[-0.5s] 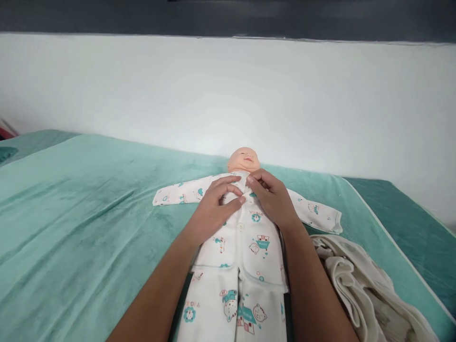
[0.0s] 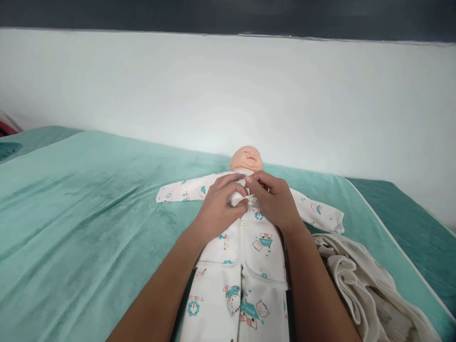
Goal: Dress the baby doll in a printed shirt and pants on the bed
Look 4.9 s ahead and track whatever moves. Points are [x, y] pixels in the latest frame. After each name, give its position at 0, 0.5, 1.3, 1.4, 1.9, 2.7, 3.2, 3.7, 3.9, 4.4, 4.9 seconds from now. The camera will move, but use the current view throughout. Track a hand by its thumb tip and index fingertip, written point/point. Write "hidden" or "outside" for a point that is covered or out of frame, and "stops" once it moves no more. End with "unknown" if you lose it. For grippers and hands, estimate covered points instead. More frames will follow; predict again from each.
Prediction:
white printed baby shirt: [244, 226] [244, 227] [244, 226] [244, 226] [242, 229] [241, 231] [241, 231] [241, 231] [241, 231] [255, 229] [290, 236]
left hand: [243, 201]/[248, 199] [241, 201]/[246, 197] [246, 197]/[250, 196] [245, 196]/[250, 194] [242, 226]/[242, 226] [238, 221]/[236, 223] [241, 221]/[245, 227] [241, 223]/[241, 228] [243, 223]/[239, 226] [236, 208]/[227, 208] [196, 189]/[194, 180]
right hand: [248, 178]/[253, 193] [246, 178]/[252, 193] [249, 176]/[254, 190] [250, 176]/[256, 190] [245, 196]/[256, 215] [249, 209]/[248, 214] [252, 208]/[252, 213] [253, 208]/[251, 213] [253, 208]/[251, 212] [257, 204]/[256, 209] [301, 190]/[297, 202]

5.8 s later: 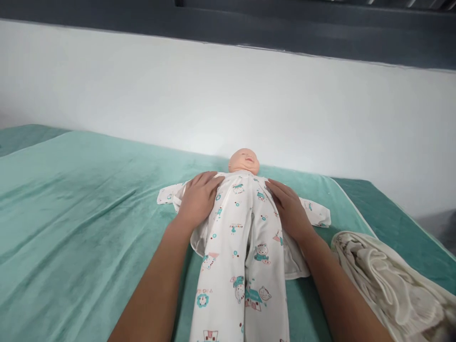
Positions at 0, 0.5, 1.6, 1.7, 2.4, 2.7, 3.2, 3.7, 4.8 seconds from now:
baby doll: [242, 213] [242, 213] [242, 213] [242, 213] [242, 213] [242, 213] [244, 210] [249, 211] [253, 212]
white printed baby shirt: [291, 245] [294, 230] [292, 231] [293, 231] [291, 232] [292, 230] [293, 206] [202, 227] [206, 226]
left hand: [212, 187]/[223, 177] [201, 183]/[214, 176] [206, 188]/[215, 175] [205, 187]/[213, 176] [207, 187]/[212, 181] [207, 187]/[210, 180] [205, 189]/[208, 181] [206, 192]/[207, 181] [202, 181]/[203, 183]
right hand: [274, 195]/[266, 182] [289, 189]/[278, 186] [270, 196]/[266, 189] [272, 196]/[268, 191] [273, 194]/[270, 190] [277, 199]/[274, 190] [211, 189]/[211, 183] [213, 194]/[211, 183] [214, 186]/[217, 184]

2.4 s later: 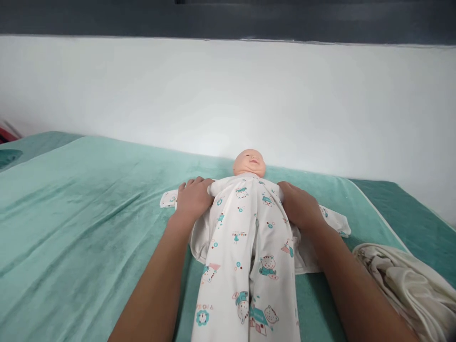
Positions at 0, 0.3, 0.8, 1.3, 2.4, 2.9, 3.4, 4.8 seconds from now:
baby doll: [249, 217] [249, 217] [251, 215] [256, 216] [260, 218] [249, 214] [249, 214] [226, 215]
white printed baby shirt: [303, 242] [303, 240] [300, 213] [201, 232] [205, 231] [195, 224] [303, 236] [295, 232]
left hand: [210, 191]/[216, 184] [210, 191]/[213, 184] [208, 193]/[212, 184] [210, 196]/[211, 185] [205, 185]/[206, 186] [189, 187]/[192, 182] [257, 194]/[272, 179] [258, 186]/[264, 179]
right hand: [281, 198]/[278, 193] [286, 204]/[282, 194] [214, 194]/[214, 187] [217, 198]/[215, 187] [217, 190]/[220, 188] [289, 192]/[281, 181] [302, 199]/[294, 186] [309, 196]/[302, 188]

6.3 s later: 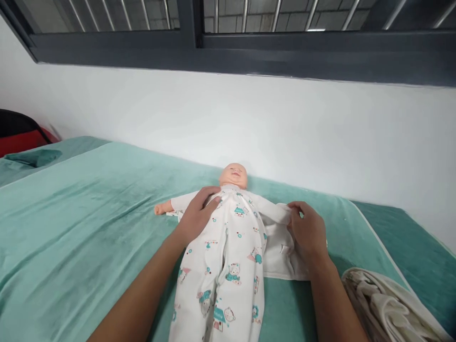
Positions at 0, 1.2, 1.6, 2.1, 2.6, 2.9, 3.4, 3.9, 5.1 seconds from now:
white printed baby shirt: [281, 247] [283, 259] stops
white printed baby pants: [222, 271] [211, 317] [211, 334] outside outside outside outside outside hidden
left hand: [220, 195]/[223, 189] [204, 234]/[191, 240] [195, 247]/[188, 253] [202, 282]/[191, 276] [196, 330]/[185, 317] outside/[189, 324] outside outside unknown
right hand: [293, 209]/[285, 205] [250, 236]/[265, 247] [253, 269]/[262, 277] [234, 313]/[250, 309] outside outside outside outside unknown

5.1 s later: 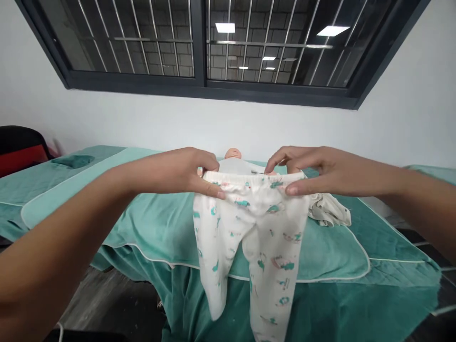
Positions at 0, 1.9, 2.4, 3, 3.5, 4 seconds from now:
baby doll: [234, 167] [237, 175] [203, 162] [188, 162] stops
white printed baby shirt: [264, 181] [264, 181] [264, 181] [264, 181] [244, 180] [282, 182]
white printed baby pants: [249, 228] [215, 203] [215, 203] [215, 203] [212, 209] [260, 186]
left hand: [225, 192]/[212, 188] [233, 168]/[235, 174] [198, 156]/[201, 163] [182, 161]/[181, 166] [218, 192]/[218, 191] [249, 179]/[252, 178]
right hand: [283, 191]/[294, 193] [235, 154]/[238, 157] [207, 142]/[209, 148] [207, 149]/[209, 156] [244, 170]/[240, 170] [277, 179]/[270, 176]

